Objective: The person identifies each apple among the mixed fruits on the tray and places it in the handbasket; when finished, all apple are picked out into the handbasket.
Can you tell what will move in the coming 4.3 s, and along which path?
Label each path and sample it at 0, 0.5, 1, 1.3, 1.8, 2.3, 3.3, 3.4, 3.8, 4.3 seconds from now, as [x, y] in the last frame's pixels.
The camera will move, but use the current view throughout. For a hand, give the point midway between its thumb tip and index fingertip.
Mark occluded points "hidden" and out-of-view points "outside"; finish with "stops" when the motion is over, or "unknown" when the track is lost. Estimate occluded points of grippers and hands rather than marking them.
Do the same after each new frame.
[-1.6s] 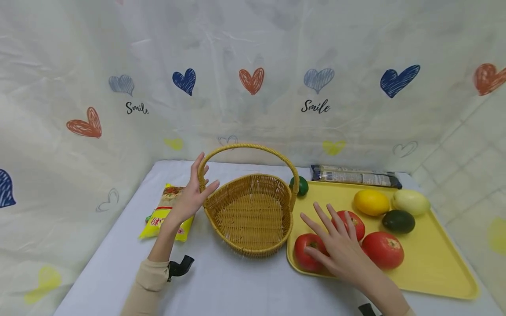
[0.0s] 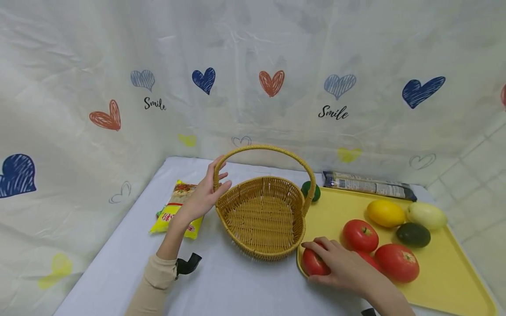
red apple: [316, 262] [313, 264] [309, 269] [300, 269] [291, 263] [267, 237] [236, 221] stops
right hand: [312, 265] [309, 268] [304, 273] [295, 273] [286, 263] [263, 238] [235, 221] [233, 220] [235, 224] [238, 223]

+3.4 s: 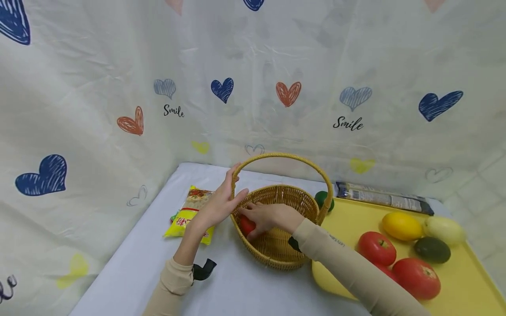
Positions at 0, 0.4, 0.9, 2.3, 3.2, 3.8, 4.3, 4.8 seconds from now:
red apple: [387, 273] [387, 273] [387, 273] [387, 273] [387, 273] [370, 274] [367, 273] [352, 270]
right hand: [248, 226] [249, 230] [253, 230] [331, 253] [358, 266] [361, 278] [364, 282] [349, 280]

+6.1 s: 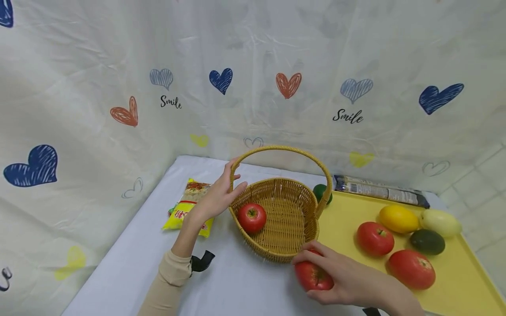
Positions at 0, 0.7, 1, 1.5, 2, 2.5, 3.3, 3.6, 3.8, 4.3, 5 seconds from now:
red apple: [315, 274] [283, 230] [271, 227] [266, 232] [263, 232] [264, 233] [269, 235] stops
right hand: [305, 280] [278, 236] [267, 229] [261, 231] [260, 230] [263, 235] [275, 238] [294, 250] [311, 256] [371, 248] [396, 251]

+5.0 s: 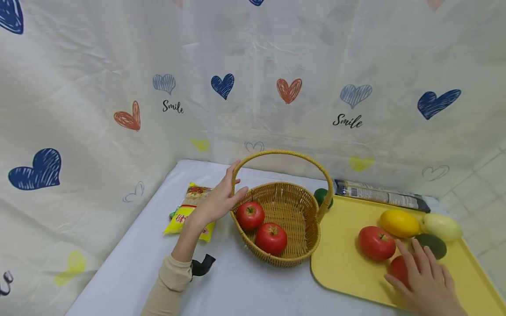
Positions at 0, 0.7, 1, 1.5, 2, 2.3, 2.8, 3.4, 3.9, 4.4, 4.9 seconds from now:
red apple: [406, 272] [408, 271] [405, 275] [402, 284] [393, 287] [377, 288] [344, 275] [306, 252] [291, 234] [294, 229] [295, 228]
right hand: [398, 255] [403, 267] [400, 272] [397, 280] [388, 282] [374, 283] [342, 279] [307, 258] [290, 241] [294, 234] [294, 234]

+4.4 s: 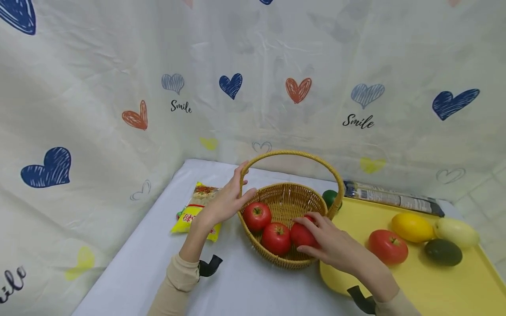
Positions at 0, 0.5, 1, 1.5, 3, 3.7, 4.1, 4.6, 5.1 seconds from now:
red apple: [305, 233] [304, 232] [304, 230] [303, 229] [291, 207] [289, 208] [292, 207] [300, 209] [300, 209]
right hand: [302, 237] [302, 237] [301, 239] [300, 238] [289, 214] [287, 212] [290, 211] [308, 234] [351, 244]

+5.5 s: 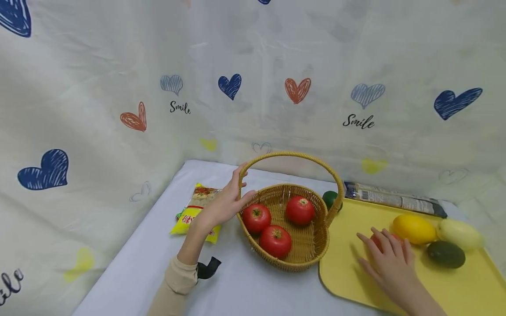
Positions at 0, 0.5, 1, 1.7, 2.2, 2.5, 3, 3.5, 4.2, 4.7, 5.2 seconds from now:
red apple: [386, 246] [390, 251] [391, 254] [388, 262] [351, 264] [339, 242] [295, 207] [282, 189] [274, 200] stops
right hand: [365, 249] [378, 256] [382, 257] [383, 267] [347, 269] [336, 251] [293, 214] [281, 195] [276, 205] [278, 207] [279, 208]

